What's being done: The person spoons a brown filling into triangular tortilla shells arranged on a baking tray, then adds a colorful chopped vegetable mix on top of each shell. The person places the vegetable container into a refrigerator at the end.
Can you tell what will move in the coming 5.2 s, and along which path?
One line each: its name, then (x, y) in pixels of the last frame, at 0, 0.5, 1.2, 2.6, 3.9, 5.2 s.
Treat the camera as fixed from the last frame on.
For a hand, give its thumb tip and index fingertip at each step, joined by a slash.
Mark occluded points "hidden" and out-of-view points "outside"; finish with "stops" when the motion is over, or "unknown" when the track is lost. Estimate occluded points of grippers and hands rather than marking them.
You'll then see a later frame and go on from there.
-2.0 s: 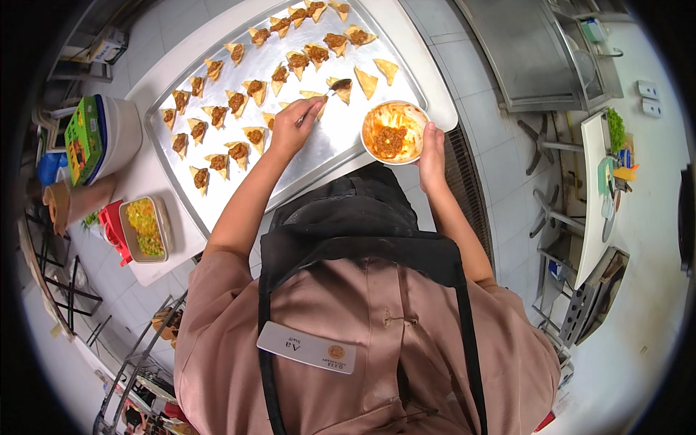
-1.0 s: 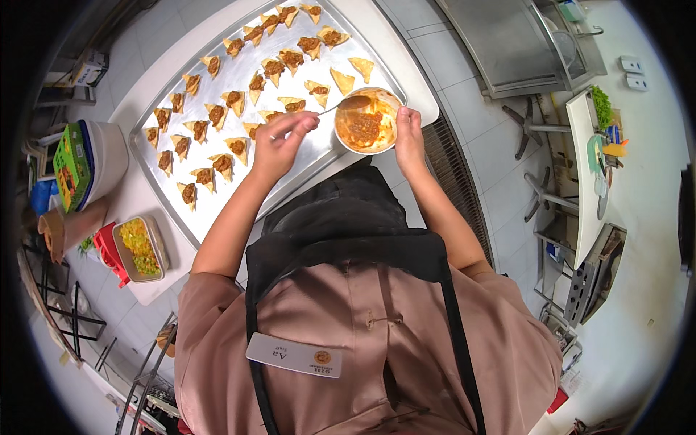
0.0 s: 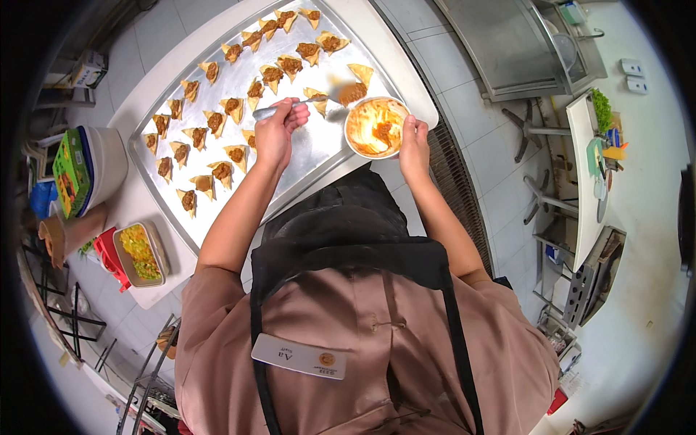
metal spoon: (313, 101) (318, 93) (329, 103) (339, 73) (335, 101) (294, 128)
small white bowl of brown filling: (377, 127) (394, 136) (379, 120) (418, 131) (391, 114) (395, 141)
left hand: (288, 101)/(298, 101) (309, 91)/(312, 92) (319, 104)/(324, 104) (330, 74)/(332, 73) (324, 111)/(329, 103) (291, 138)/(293, 132)
right hand: (410, 116)/(406, 126) (426, 128)/(422, 135) (412, 110)/(409, 115) (447, 130)/(438, 137) (430, 104)/(424, 101) (432, 131)/(428, 134)

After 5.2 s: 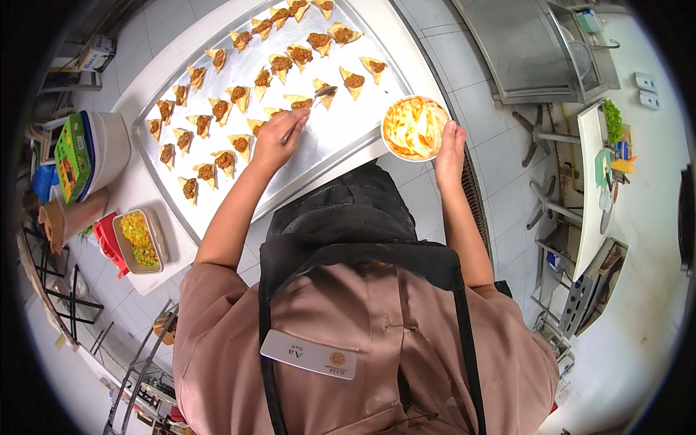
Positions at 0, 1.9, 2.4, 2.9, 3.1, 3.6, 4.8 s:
metal spoon: (308, 109) (566, 46) (551, 7) (551, 21) (561, 26) hidden hidden
small white bowl of brown filling: (415, 128) (561, 125) (593, 34) (559, 36) (569, 35) hidden hidden
left hand: (304, 119)/(306, 113) (559, 33)/(560, 36) outside/(547, 2) (550, 16)/(548, 19) (564, 25)/(559, 25) (560, 32)/(557, 19) (492, 253)/(482, 256)
right hand: (452, 122)/(447, 126) (569, 143)/(559, 134) (588, 41)/(583, 43) (552, 34)/(554, 38) (567, 29)/(569, 33) (599, 13)/(593, 10) unknown

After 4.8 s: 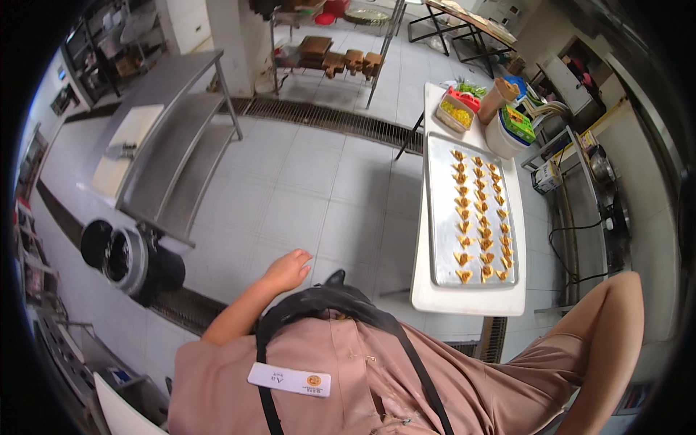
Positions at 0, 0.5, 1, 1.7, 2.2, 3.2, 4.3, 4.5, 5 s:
plastic container of chopped vegetables: (455, 113) (455, 113) (455, 113) (457, 115) (453, 119) (476, 145) (481, 179) (483, 179) (474, 186)
metal baking tray of tortilla shells: (473, 214) (473, 214) (473, 214) (461, 225) (454, 237) (474, 199) stops
left hand: (308, 270)/(310, 260) (340, 189)/(342, 187) (402, 133)/(405, 135) (445, 111)/(447, 111) (440, 109)/(442, 101) (460, 129)/(469, 134) (479, 171)/(482, 177) (494, 167)/(494, 171) (497, 173)/(497, 174)

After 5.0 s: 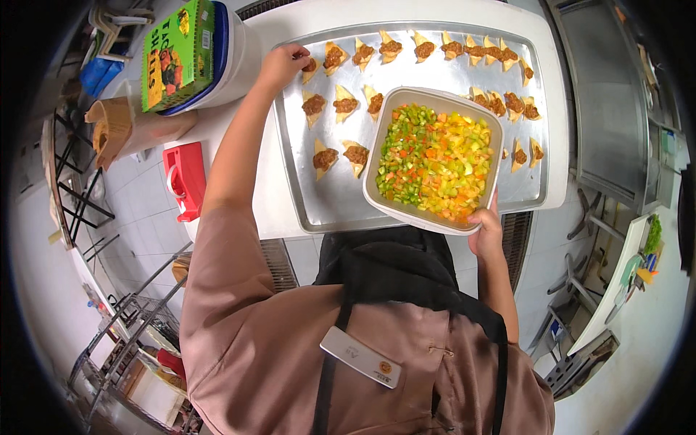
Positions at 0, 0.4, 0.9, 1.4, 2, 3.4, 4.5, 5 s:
plastic container of chopped vegetables: (434, 160) (438, 170) (441, 174) (444, 176) (447, 171) (451, 160) (453, 166) (454, 167)
left hand: (307, 60)/(305, 56) (309, 56)/(307, 52) (325, 54)/(333, 49) (358, 46)/(361, 41) (357, 44)/(361, 37) (378, 39)/(379, 34) (388, 34)/(389, 29) (388, 34)/(390, 30)
right hand: (471, 215)/(483, 172) (474, 227)/(486, 182) (474, 234)/(487, 189) (476, 237)/(490, 192) (478, 229)/(491, 185) (480, 220)/(494, 180) (479, 225)/(493, 185) (478, 225)/(493, 188)

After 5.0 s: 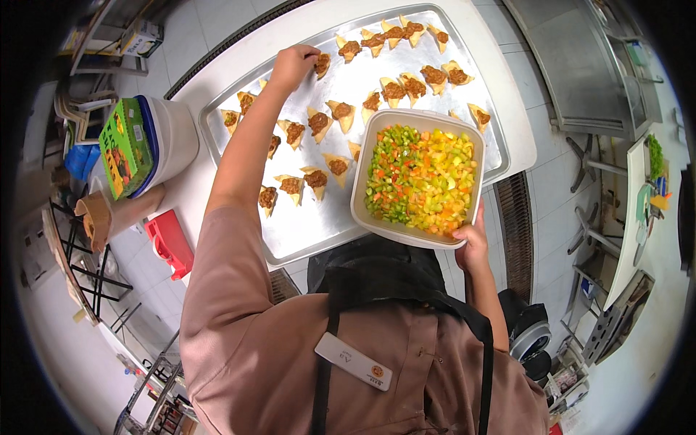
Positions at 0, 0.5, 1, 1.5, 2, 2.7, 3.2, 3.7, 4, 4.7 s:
plastic container of chopped vegetables: (419, 178) (423, 178) (424, 174) (426, 167) stops
left hand: (316, 58)/(318, 53) (348, 44)/(344, 42) (347, 40)/(348, 35) (392, 178)/(400, 168) (380, 77)/(383, 75) (340, 46)/(341, 44) (360, 33)/(364, 31) (390, 35)/(393, 31) (397, 39)/(395, 37) (406, 169)/(408, 163)

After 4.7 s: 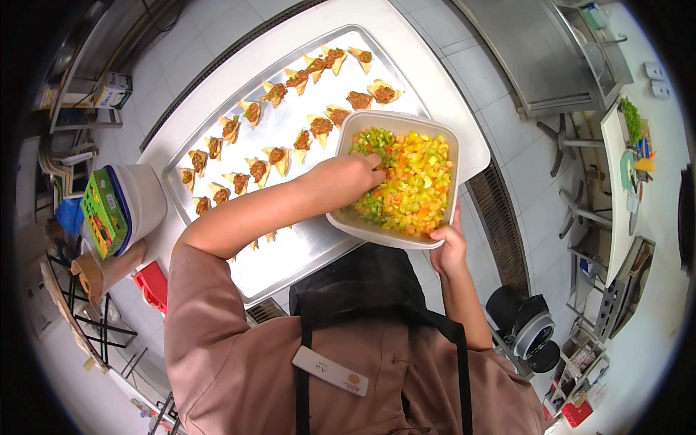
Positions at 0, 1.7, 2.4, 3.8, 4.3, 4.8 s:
left hand: (369, 188)/(371, 180) (195, 114)/(201, 107) (243, 145)/(244, 136) (273, 110)/(272, 99) (373, 192)/(378, 178) (354, 150)/(359, 146)
right hand: (435, 233)/(444, 187) (446, 222)/(447, 177) (453, 218)/(451, 175) (446, 223)/(447, 180) (440, 219)/(441, 173) (439, 218)/(441, 175)

